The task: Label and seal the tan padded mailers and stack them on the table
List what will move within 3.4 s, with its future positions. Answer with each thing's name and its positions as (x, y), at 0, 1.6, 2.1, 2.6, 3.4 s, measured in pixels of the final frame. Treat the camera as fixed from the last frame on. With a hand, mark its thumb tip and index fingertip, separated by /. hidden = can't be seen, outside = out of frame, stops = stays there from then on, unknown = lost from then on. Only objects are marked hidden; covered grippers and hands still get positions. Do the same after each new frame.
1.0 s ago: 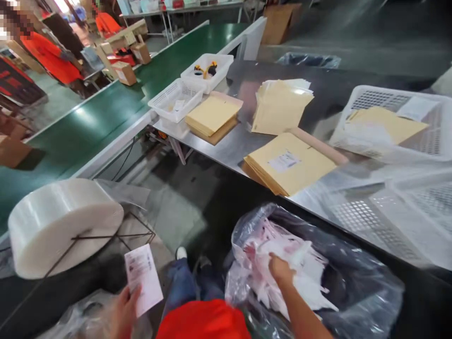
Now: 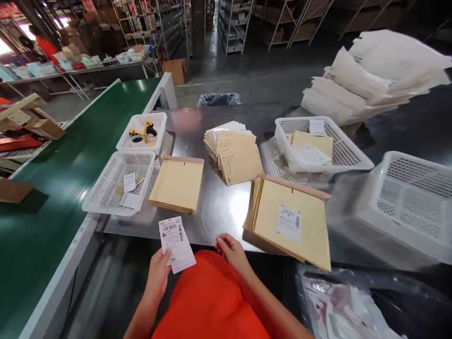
white shipping label: (177, 244) (123, 203) (162, 180) (180, 196) (203, 195)
left hand: (173, 246)/(175, 243) (115, 205)/(123, 209) (159, 182)/(160, 185) (178, 200)/(176, 201) (188, 204)/(185, 208)
right hand: (214, 237)/(215, 243) (157, 195)/(160, 192) (202, 204)/(205, 200) (266, 220)/(270, 217) (203, 198)/(202, 198)

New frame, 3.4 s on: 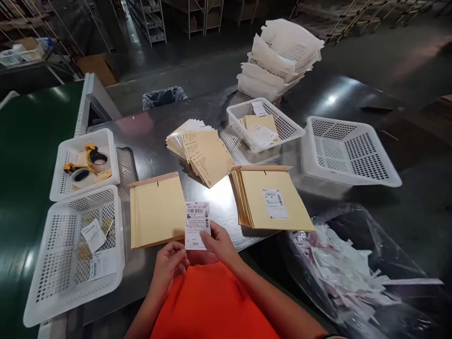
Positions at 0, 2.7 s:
white shipping label: (197, 225) (167, 210)
left hand: (187, 248)/(184, 251) (149, 242)/(145, 228)
right hand: (201, 231)/(198, 228) (174, 211)/(177, 214)

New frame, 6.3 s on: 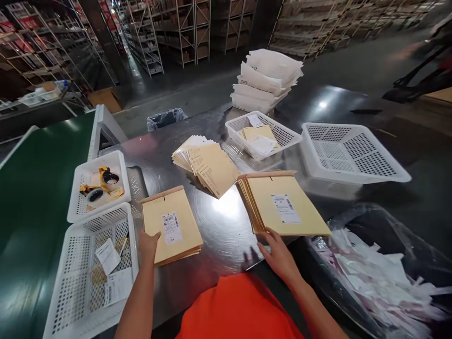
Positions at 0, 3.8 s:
white shipping label: (172, 228) (245, 240)
stack of labeled tan padded mailers: (282, 204) (246, 233)
right hand: (261, 242)/(259, 234) (259, 244)/(250, 237)

